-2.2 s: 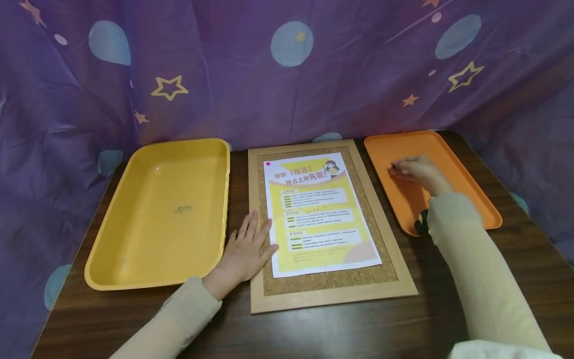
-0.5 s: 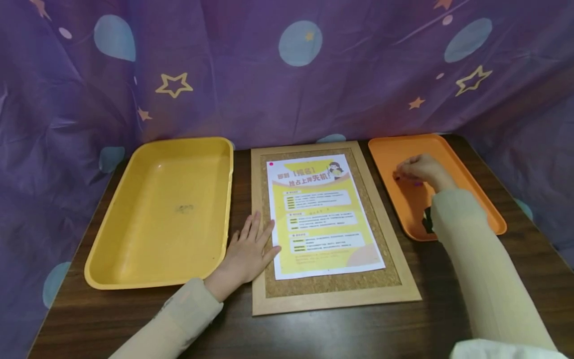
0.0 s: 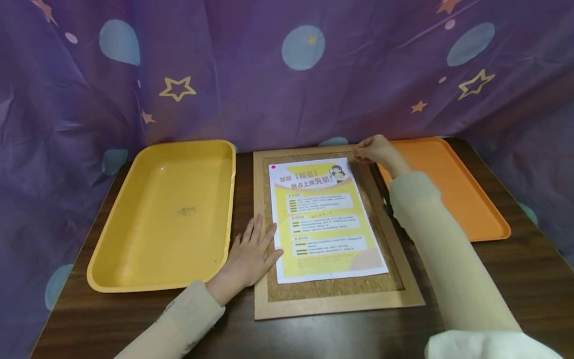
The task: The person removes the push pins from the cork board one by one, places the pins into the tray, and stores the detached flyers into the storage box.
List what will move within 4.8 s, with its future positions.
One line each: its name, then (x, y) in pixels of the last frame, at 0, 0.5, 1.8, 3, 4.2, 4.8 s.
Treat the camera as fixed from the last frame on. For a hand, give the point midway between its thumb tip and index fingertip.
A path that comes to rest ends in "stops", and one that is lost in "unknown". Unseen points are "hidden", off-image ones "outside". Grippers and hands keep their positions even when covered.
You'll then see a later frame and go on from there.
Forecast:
pink push pin: (274, 167) (274, 167) (273, 166) hidden hidden (286, 151)
right hand: (359, 153) (307, 156) (286, 170) (282, 168) (285, 165) (294, 153)

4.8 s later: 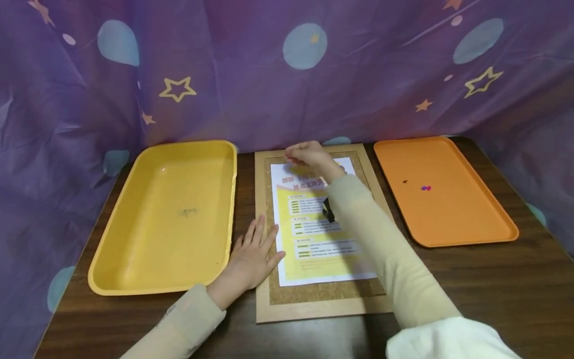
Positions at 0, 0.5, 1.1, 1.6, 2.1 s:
pink push pin: (288, 152) (309, 146) (382, 146) (415, 160) (432, 176)
right hand: (295, 154) (317, 146) (388, 146) (421, 159) (435, 174)

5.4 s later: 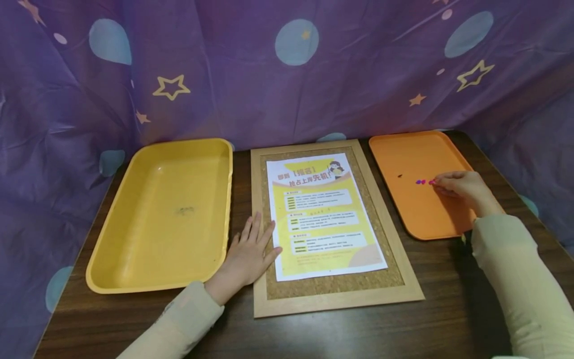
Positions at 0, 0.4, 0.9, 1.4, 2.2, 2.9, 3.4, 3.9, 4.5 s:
right hand: (439, 179) (442, 176) (422, 167) (386, 178) (371, 191) (367, 192) stops

